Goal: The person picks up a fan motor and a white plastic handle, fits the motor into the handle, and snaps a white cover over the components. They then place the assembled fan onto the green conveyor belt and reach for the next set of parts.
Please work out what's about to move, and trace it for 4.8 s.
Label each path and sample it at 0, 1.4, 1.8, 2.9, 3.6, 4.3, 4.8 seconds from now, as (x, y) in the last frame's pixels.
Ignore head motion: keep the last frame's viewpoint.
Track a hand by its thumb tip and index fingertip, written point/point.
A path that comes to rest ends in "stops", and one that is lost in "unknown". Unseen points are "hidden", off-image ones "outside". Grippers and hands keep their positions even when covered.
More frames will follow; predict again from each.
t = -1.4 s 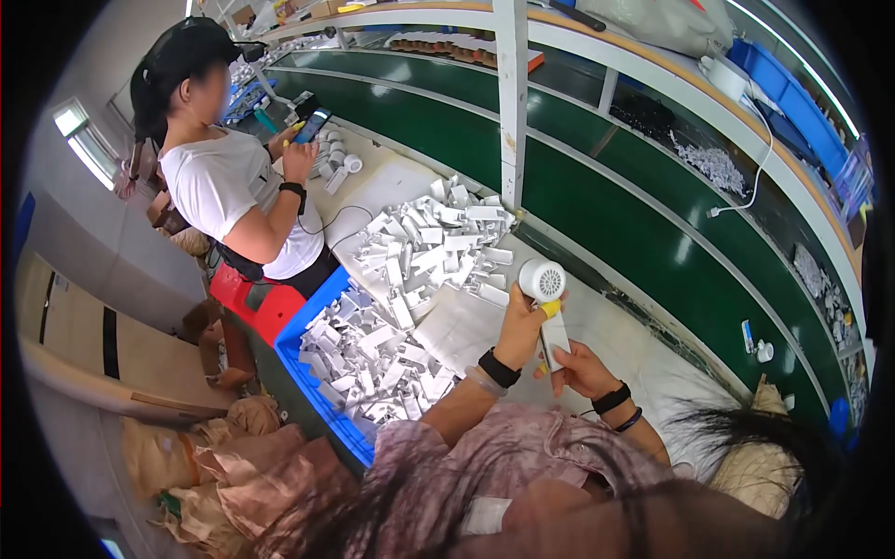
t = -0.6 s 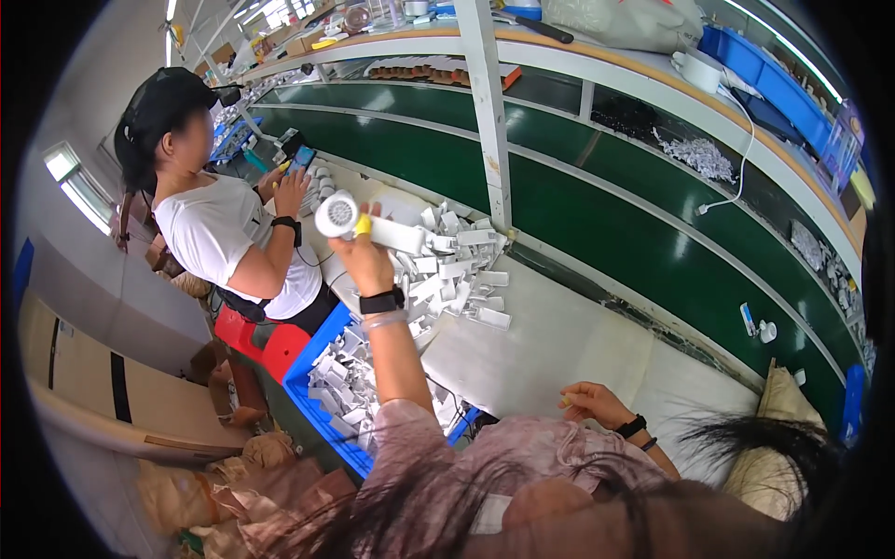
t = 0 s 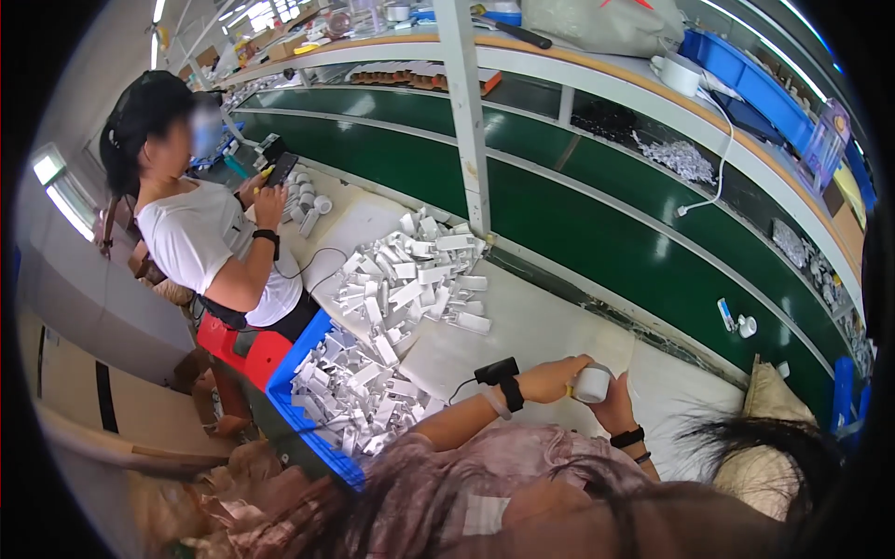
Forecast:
white handheld fan: (590, 383) (593, 312) (589, 235) (554, 220) stops
round white fan motor head: (747, 326) (747, 326) (747, 326) (736, 314) (631, 341) hidden hidden
white fan handle with blue battery: (726, 314) (726, 314) (726, 314) (710, 298) (636, 375) (584, 367) (595, 369)
left hand: (572, 389)/(592, 365) (575, 336)/(574, 329) (568, 247)/(567, 238) (573, 345)/(579, 342) (621, 375)/(621, 343) (571, 357)/(579, 352) (578, 365)/(590, 352)
right hand: (617, 372)/(590, 363) (613, 388)/(596, 397) (612, 390)/(594, 401) (703, 323)/(707, 319) (636, 353)/(625, 359) (591, 382)/(595, 377) (601, 376)/(606, 367)

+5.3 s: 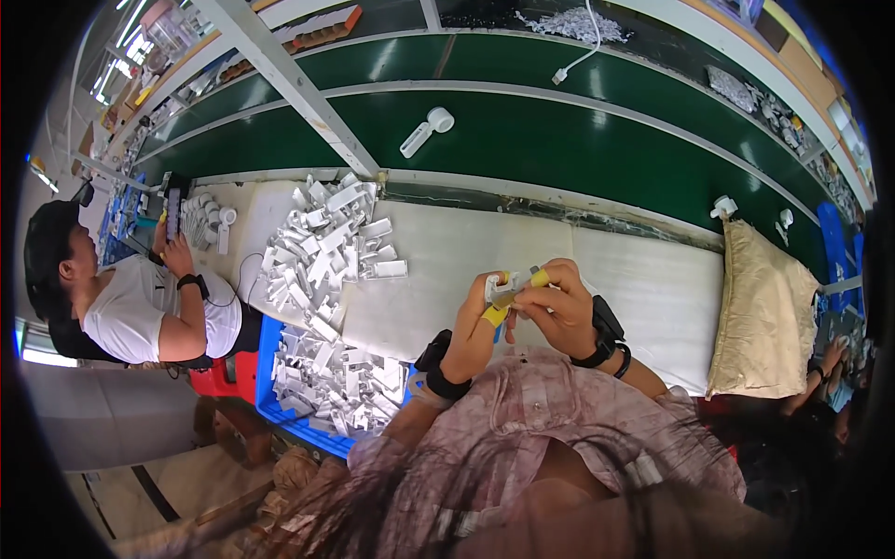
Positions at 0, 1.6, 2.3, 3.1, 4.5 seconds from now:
round white fan motor head: hidden hidden (528, 295) (474, 294) (389, 308)
white fan handle with blue battery: (499, 300) (501, 303) (473, 315) (475, 351) (438, 345)
left hand: (495, 306)/(511, 279) (507, 311)/(509, 285) (463, 299)/(473, 273) (461, 327)/(493, 316) (395, 297)/(400, 285)
right hand: (520, 308)/(520, 299) (520, 309)/(522, 300) (533, 319)/(525, 269) (452, 291)/(492, 267) (451, 327)/(436, 316)

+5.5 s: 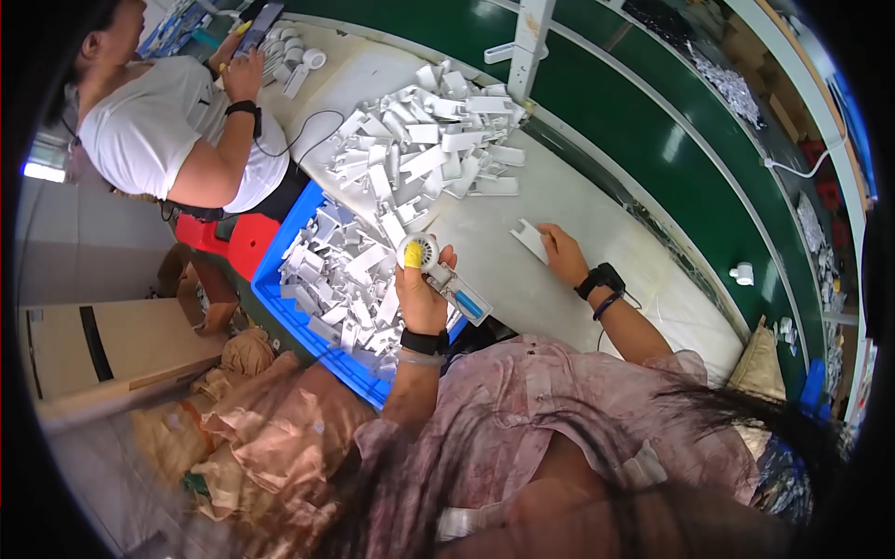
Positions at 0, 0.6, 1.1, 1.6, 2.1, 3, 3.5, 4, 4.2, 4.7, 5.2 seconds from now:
round white fan motor head: (418, 253) (499, 236) (575, 229) (605, 228) (609, 220) (616, 189) (606, 105) (603, 90) stops
white fan handle with blue battery: (464, 299) (530, 292) (601, 292) (614, 283) (615, 281) (605, 242) (593, 165) (577, 103) stops
white plastic handle cover: (531, 240) (562, 261) (605, 289) (615, 279) (616, 279) (606, 242) (599, 169) (588, 112) stops
round white fan motor head: (744, 274) (744, 274) (744, 274) (744, 274) (744, 274) (744, 274) (744, 274) (724, 236) (724, 243) (732, 319) (681, 334)
white fan handle with blue battery: hidden hidden (748, 263) (748, 263) (748, 263) (748, 263) (748, 263) (734, 242) (699, 215) (692, 293) (629, 298)
left hand: (408, 250)/(420, 239) (484, 227)/(484, 220) (558, 218)/(557, 208) (593, 230)/(577, 207) (603, 238)/(583, 200) (603, 206)/(603, 182) (589, 116)/(590, 86) (594, 176)/(595, 156) (630, 232)/(634, 202) (651, 309)/(669, 267) (603, 302)/(612, 293)
right hand: (544, 238)/(542, 229) (560, 282)/(565, 256) (584, 318)/(603, 280) (590, 310)/(612, 273) (618, 288)/(604, 273) (623, 300)/(604, 302) (699, 287)/(709, 278) (699, 249)/(710, 233) (700, 249)/(696, 238) (714, 309)/(682, 286) (661, 312)/(640, 298)

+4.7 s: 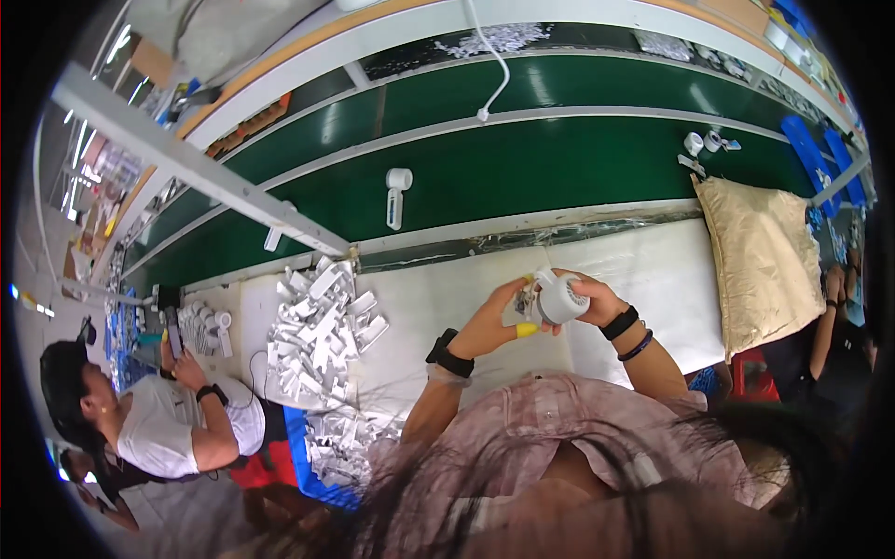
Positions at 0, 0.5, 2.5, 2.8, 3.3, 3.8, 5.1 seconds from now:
round white fan motor head: (562, 298) (538, 343) hidden hidden hidden hidden hidden
white fan handle with blue battery: (529, 299) (477, 355) (487, 382) (482, 380) (483, 378) (479, 377) (501, 368)
left hand: (532, 327)/(521, 278) (483, 360)/(489, 345) (498, 382)/(482, 335) (481, 358)/(480, 336) (484, 357)/(473, 332) (466, 348)/(484, 335) (501, 362)/(508, 335)
right hand: (576, 279)/(537, 286) (539, 323)/(519, 324) (523, 371)/(519, 370) (516, 356)/(516, 350) (515, 352)/(516, 346) (514, 351)/(516, 348) (525, 355)/(521, 351)

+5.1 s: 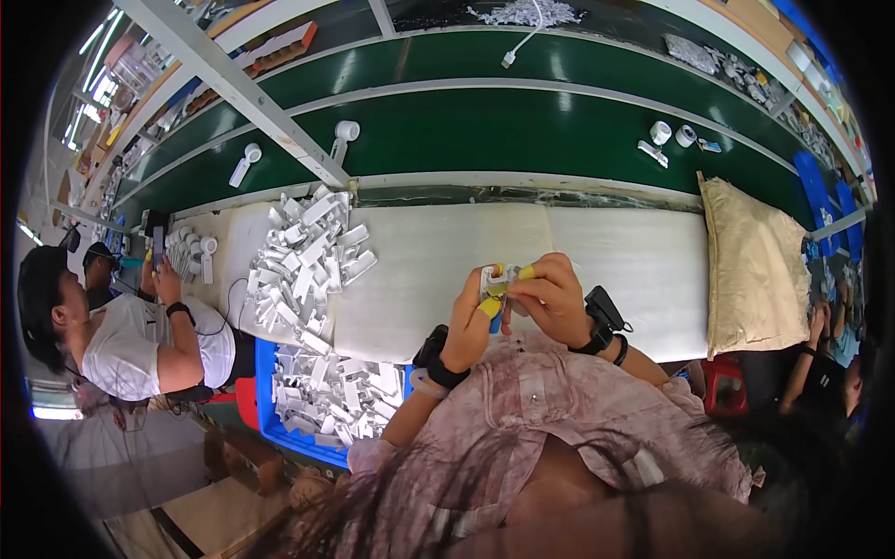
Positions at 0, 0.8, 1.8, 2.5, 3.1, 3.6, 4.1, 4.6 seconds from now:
round white fan motor head: hidden hidden hidden hidden hidden (522, 278) (518, 275) (529, 239)
white fan handle with blue battery: (495, 296) (505, 275) (510, 281) (509, 283) (509, 288) (486, 284) (476, 290) (490, 300)
left hand: (492, 299)/(503, 271) (508, 277)/(517, 264) (504, 291)/(520, 261) (510, 289)/(517, 264) (510, 283)/(520, 272) (471, 254)/(499, 247) (448, 257)/(485, 248) (479, 276)/(495, 260)
right hand: (517, 295)/(515, 287) (523, 281)/(525, 273) (527, 286)/(529, 276) (525, 289)/(526, 279) (526, 291)/(527, 284) (544, 290)/(518, 262) (539, 284)/(510, 257) (540, 253)/(515, 204)

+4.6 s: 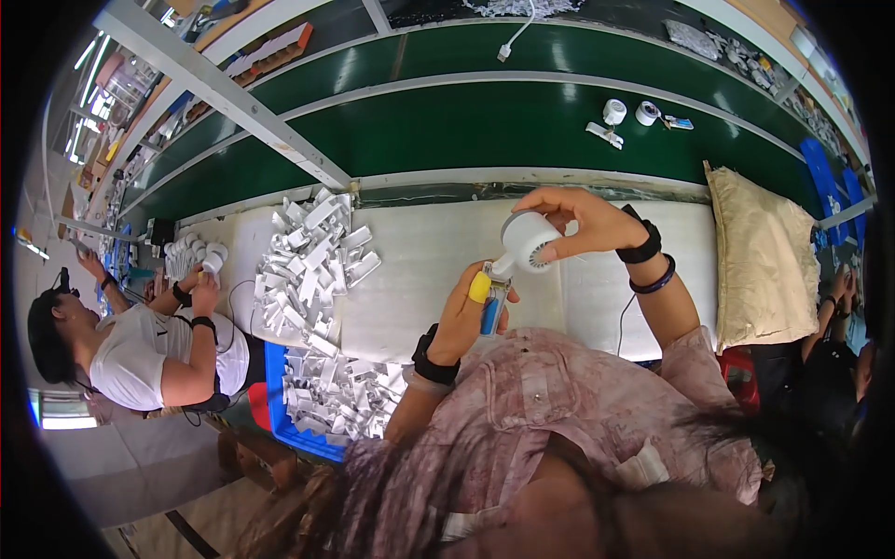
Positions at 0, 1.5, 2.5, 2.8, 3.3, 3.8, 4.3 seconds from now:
round white fan motor head: (530, 240) (433, 241) (331, 368) (333, 347) (359, 314) (363, 314) (370, 305)
white fan handle with blue battery: (492, 302) (481, 291) (381, 377) (384, 358) (414, 335) (420, 335) (424, 331)
white plastic handle cover: (362, 268) (362, 268) (363, 266) (399, 276) (454, 304) (456, 295) (483, 293)
left hand: (481, 278)/(497, 261) (425, 239)/(442, 227) (324, 372)/(337, 354) (325, 350)/(337, 334) (350, 313)/(366, 299) (351, 313)/(370, 299) (361, 305)/(376, 291)
right hand: (541, 254)/(515, 204) (492, 275)/(478, 260) (392, 262)/(378, 253) (433, 280)/(428, 271) (475, 297)/(476, 284) (473, 295)/(479, 294) (501, 302)/(495, 278)

